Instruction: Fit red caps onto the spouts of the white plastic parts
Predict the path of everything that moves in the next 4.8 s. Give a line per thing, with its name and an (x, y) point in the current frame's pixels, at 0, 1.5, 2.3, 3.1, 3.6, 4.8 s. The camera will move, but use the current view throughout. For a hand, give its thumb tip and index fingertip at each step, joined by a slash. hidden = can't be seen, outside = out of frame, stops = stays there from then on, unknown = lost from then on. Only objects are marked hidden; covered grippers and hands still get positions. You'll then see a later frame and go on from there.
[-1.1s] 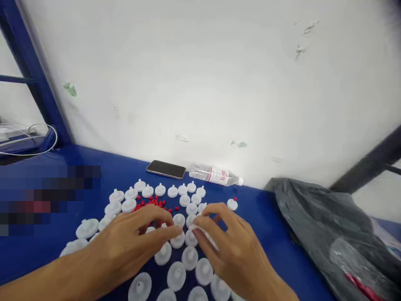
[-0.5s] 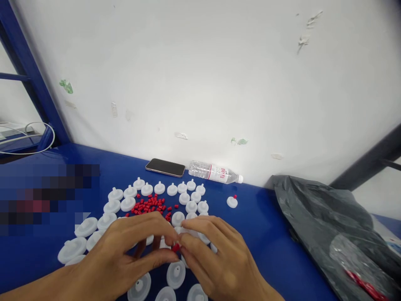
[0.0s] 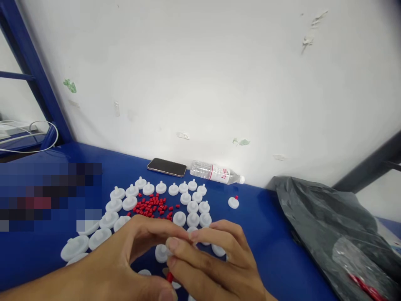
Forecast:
white plastic spouted part: (219, 248) (219, 248) (211, 254) (192, 237) (192, 237) (223, 216)
small red cap: (170, 276) (238, 204) stops
small red cap: hidden hidden hidden (180, 235) (183, 243) (224, 211)
left hand: (157, 300)/(176, 234) (167, 207)/(162, 215) (162, 196)/(160, 200) (175, 234)/(187, 237) (175, 240)/(188, 248) (158, 197)/(166, 199)
right hand: (185, 259)/(172, 267) (223, 245)/(225, 245) (213, 256)/(211, 257) (191, 240)/(184, 238) (189, 237)/(184, 234) (221, 210)/(223, 213)

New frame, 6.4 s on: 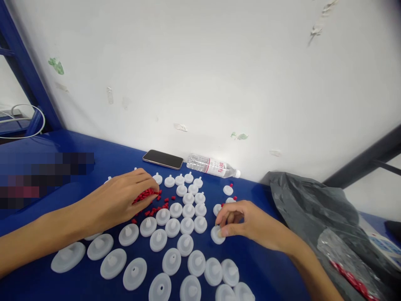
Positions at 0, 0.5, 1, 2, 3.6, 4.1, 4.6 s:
white plastic spouted part: (218, 234) (215, 226) (210, 203) (181, 226) (175, 242) (222, 225) (223, 222)
small red cap: hidden hidden hidden (169, 244) (177, 263) (226, 219) hidden
left hand: (154, 195)/(156, 196) (153, 196)/(164, 190) unknown
right hand: (218, 236)/(219, 231) (213, 229)/(217, 228) (207, 205)/(205, 204) (184, 230)/(176, 231) (186, 241)/(176, 251) (223, 223)/(225, 227) (201, 225)/(199, 222)

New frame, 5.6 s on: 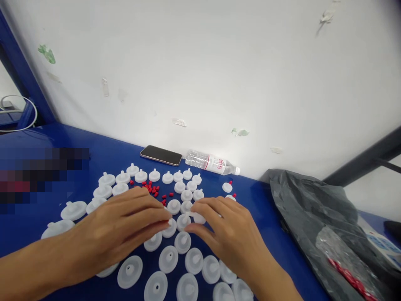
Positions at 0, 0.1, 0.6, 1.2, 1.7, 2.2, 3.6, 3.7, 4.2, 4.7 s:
white plastic spouted part: (198, 217) (189, 223) (183, 224) (180, 226) (182, 226) (178, 237) (207, 231) (207, 234) stops
small red cap: hidden hidden hidden hidden (170, 248) (160, 271) (208, 224) hidden hidden hidden
left hand: (160, 220)/(170, 221) (161, 228)/(171, 231) (149, 234)/(172, 244) (152, 238)/(166, 250) (146, 233)/(170, 250) (144, 260)/(168, 226) (151, 194)/(161, 197) (149, 194)/(159, 201) (156, 206)/(157, 213) (156, 207)/(158, 214)
right hand: (186, 223)/(192, 213) (177, 234)/(186, 223) (181, 229)/(179, 234) (176, 235)/(177, 238) (184, 235)/(174, 238) (178, 238)/(168, 262) (211, 228)/(209, 235) (209, 227)/(209, 233) (200, 217)/(193, 208) (203, 212)/(196, 209)

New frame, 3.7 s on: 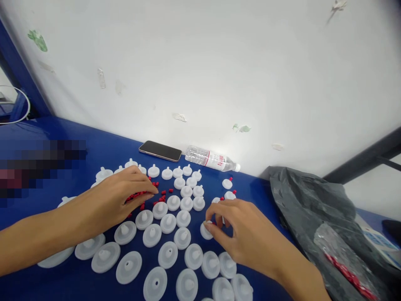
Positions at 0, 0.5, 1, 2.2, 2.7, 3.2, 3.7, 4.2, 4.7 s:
white plastic spouted part: (207, 230) (208, 230) (208, 230) (208, 230) (208, 230) (208, 230) (205, 208) hidden hidden
white plastic spouted part: (199, 203) (199, 203) (204, 206) (179, 221) (170, 225) (186, 225) (210, 232) stops
white plastic spouted part: (198, 191) (198, 191) (198, 191) (198, 191) (198, 191) (198, 191) (198, 191) (199, 192) (187, 202)
small red cap: hidden hidden hidden (168, 234) (173, 237) (179, 241) (213, 225) hidden hidden
left hand: (149, 190)/(158, 196) (156, 202)/(157, 209) (155, 203)/(158, 210) (158, 228)/(168, 237) unknown
right hand: (209, 224)/(210, 229) (200, 213)/(193, 204) (204, 208)/(196, 206) (177, 231)/(168, 224) (150, 265)/(139, 253) (184, 220)/(178, 229) (207, 202)/(202, 198) (201, 203)/(193, 192) (201, 209)/(184, 205)

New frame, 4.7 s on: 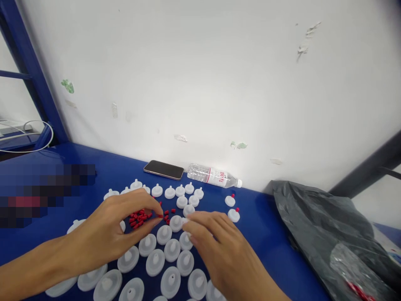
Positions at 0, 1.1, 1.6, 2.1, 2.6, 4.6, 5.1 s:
white plastic spouted part: (188, 222) (179, 248) (171, 259) (162, 264) (161, 268) (216, 212) (216, 212)
white plastic spouted part: (232, 294) (232, 294) (232, 294) (232, 294) (232, 294) (232, 294) (224, 256)
small red cap: (161, 217) (165, 246) (152, 284) (151, 294) hidden (220, 206) (220, 206)
left hand: (157, 216)/(159, 217) (162, 240)/(167, 248) unknown
right hand: (202, 230)/(185, 225) (191, 249)/(175, 267) (164, 277)/(166, 295) (162, 282)/(157, 291) (176, 284)/(160, 288) (243, 290)/(232, 274) (222, 251)/(226, 257)

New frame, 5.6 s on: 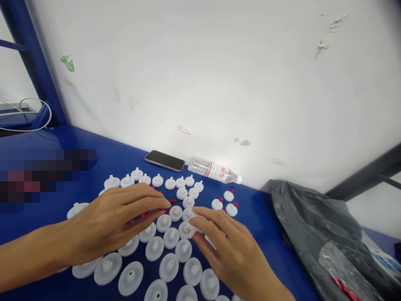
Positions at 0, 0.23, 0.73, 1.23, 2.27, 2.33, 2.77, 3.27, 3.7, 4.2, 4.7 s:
white plastic spouted part: (195, 227) (192, 233) (187, 226) (185, 234) (183, 244) (182, 257) (187, 254) (192, 250) (242, 248) (239, 242) (239, 242)
white plastic spouted part: outside outside outside outside outside outside outside outside outside outside (232, 281)
small red cap: hidden hidden hidden hidden (170, 264) (168, 273) (177, 272) (188, 271) (242, 234) (245, 239) hidden
left hand: (157, 212)/(168, 210) (157, 223)/(165, 224) (137, 230)/(170, 233) (134, 237)/(171, 244) (162, 269)/(178, 226) unknown
right hand: (198, 230)/(190, 224) (189, 234)/(186, 230) (190, 232)/(182, 225) (187, 238)/(181, 235) (188, 249)/(176, 246) (183, 253)/(170, 258) unknown

